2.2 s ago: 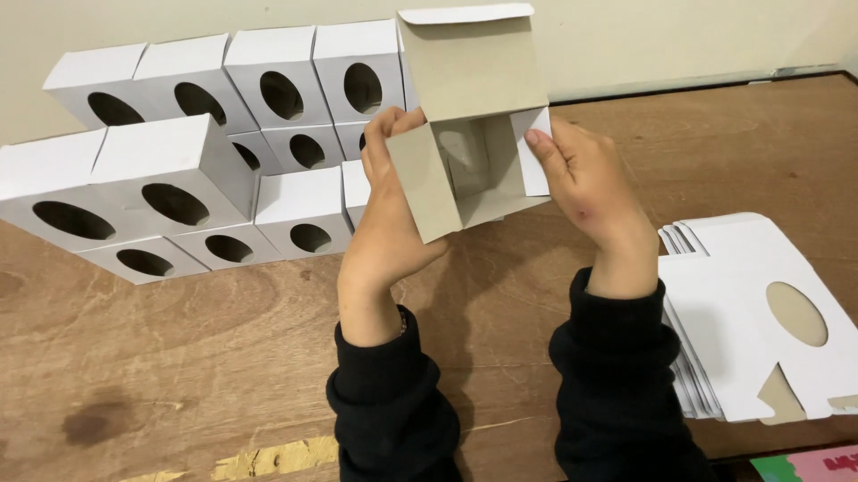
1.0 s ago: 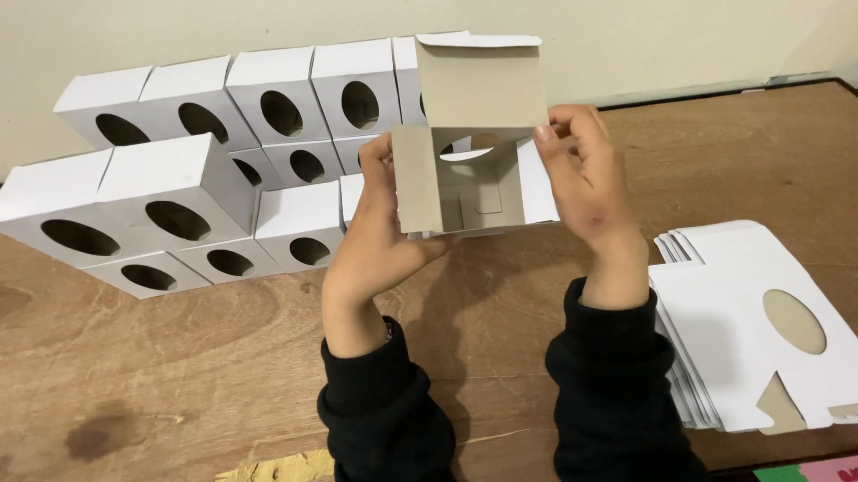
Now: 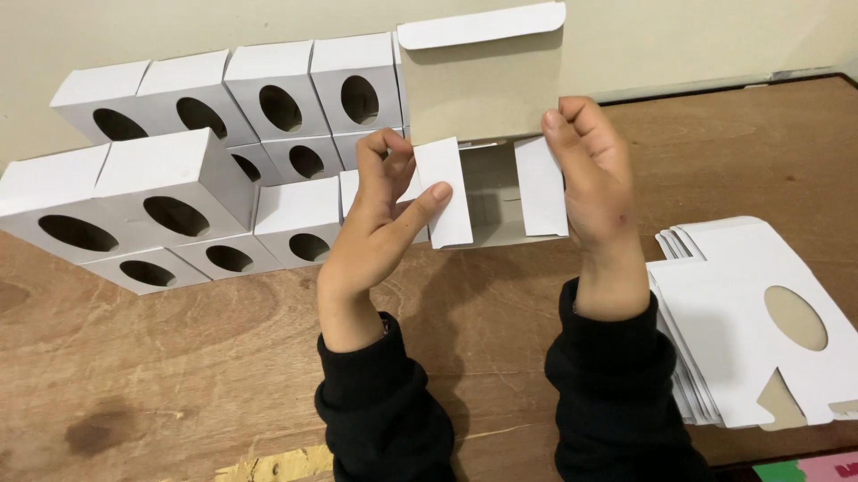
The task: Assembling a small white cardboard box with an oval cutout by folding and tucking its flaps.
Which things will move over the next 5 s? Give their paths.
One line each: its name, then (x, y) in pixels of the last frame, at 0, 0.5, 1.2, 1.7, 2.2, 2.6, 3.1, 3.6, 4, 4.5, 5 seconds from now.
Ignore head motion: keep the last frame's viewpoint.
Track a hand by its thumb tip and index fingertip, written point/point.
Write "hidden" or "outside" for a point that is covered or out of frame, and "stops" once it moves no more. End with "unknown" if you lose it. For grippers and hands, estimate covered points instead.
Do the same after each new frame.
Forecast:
white cardboard box with oval cutout: (492, 181) (498, 190) (492, 184) (485, 185) (494, 183) (496, 186) (507, 181) (512, 182) (518, 182) (524, 174) (523, 176)
left hand: (438, 186)/(411, 162) (450, 195)/(424, 153) (435, 148)/(430, 159) (427, 151)/(427, 163) (437, 150)/(430, 190) (440, 152)/(432, 197) (462, 173)/(435, 214) (441, 188)/(409, 233) (441, 212)/(407, 242) (449, 217)/(428, 243) (442, 215)/(426, 240)
right hand: (553, 114)/(548, 130) (553, 107)/(561, 149) (552, 113)/(536, 121) (546, 119)/(531, 125) (552, 113)/(550, 135) (563, 111)/(571, 150) (592, 97)/(608, 164) (586, 97)/(604, 165) (595, 99)/(618, 162) (597, 105)/(594, 132) (606, 99)/(593, 112)

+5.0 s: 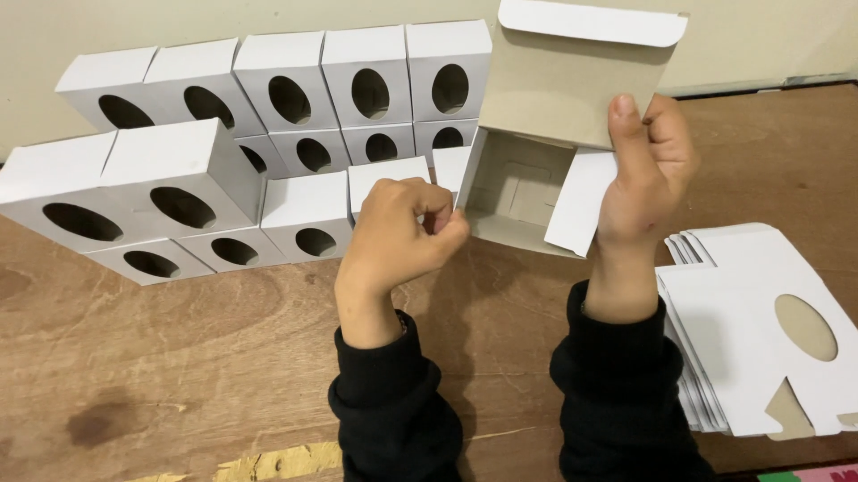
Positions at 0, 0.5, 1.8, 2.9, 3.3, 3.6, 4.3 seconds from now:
white cardboard box with oval cutout: (543, 179) (525, 199) (498, 254) (506, 271) (504, 287) (505, 261) (511, 231)
left hand: (458, 217)/(441, 241) (492, 218)/(455, 154) (471, 194)/(418, 102) (492, 195)/(484, 198) (462, 178)/(467, 193) (409, 149)/(433, 158) (492, 207)/(476, 151)
right hand: (631, 103)/(617, 116) (588, 113)/(582, 127) (588, 125)/(579, 129) (539, 170)/(549, 177) (545, 157)/(531, 190) (538, 174)/(538, 222) (575, 126)/(589, 102)

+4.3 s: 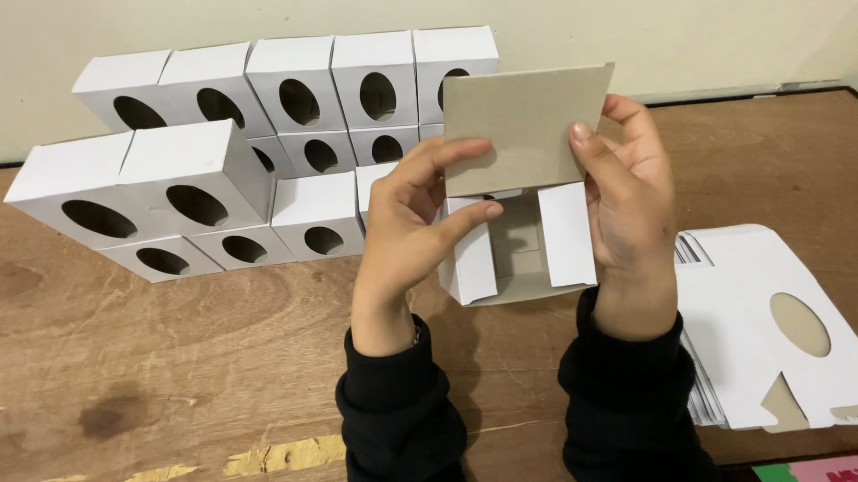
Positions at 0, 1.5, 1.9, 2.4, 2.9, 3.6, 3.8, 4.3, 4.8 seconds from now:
white cardboard box with oval cutout: (519, 228) (525, 220) (532, 234) (510, 227) (476, 193) (491, 141) (496, 144) (527, 138) (506, 134)
left hand: (501, 204)/(487, 150) (493, 187)/(500, 175) (512, 192)/(514, 187) (433, 151)/(459, 166) (439, 150)/(414, 144) (432, 135)/(407, 120) (441, 136)/(421, 125) (451, 194)/(440, 129) (522, 211)/(408, 92)
right hand: (580, 128)/(594, 105) (571, 190)/(536, 155) (560, 204)/(526, 172) (575, 199)/(508, 188) (529, 180)/(481, 180) (547, 144)/(571, 92) (547, 135)/(569, 98) (557, 146)/(616, 63) (657, 103)/(588, 127)

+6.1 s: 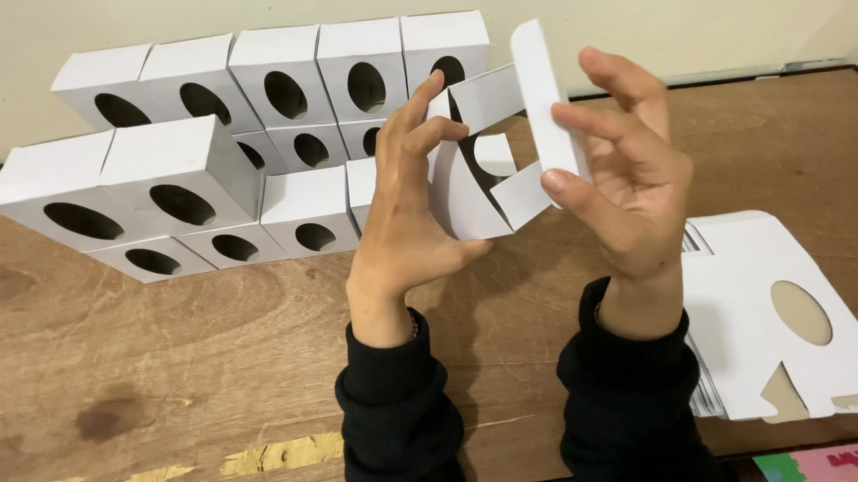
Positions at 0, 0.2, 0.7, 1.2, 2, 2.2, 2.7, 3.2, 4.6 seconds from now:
white cardboard box with oval cutout: (499, 150) (500, 150) (500, 153) (498, 161) (514, 230) (528, 180) (507, 186) (507, 200) (498, 194)
left hand: (492, 228)/(461, 135) (501, 225)/(466, 132) (513, 228)/(475, 137) (510, 243)/(470, 137) (441, 258)/(489, 123) (449, 185)/(445, 125) (496, 205)/(485, 180) (511, 211)/(502, 198) (444, 201)/(444, 146)
right hand: (550, 174)/(563, 116) (519, 193)/(520, 148) (516, 196)/(514, 153) (515, 229)/(499, 165) (605, 211)/(579, 174) (580, 173)/(577, 155) (542, 197)/(550, 179) (521, 208)/(540, 193) (569, 167)/(551, 136)

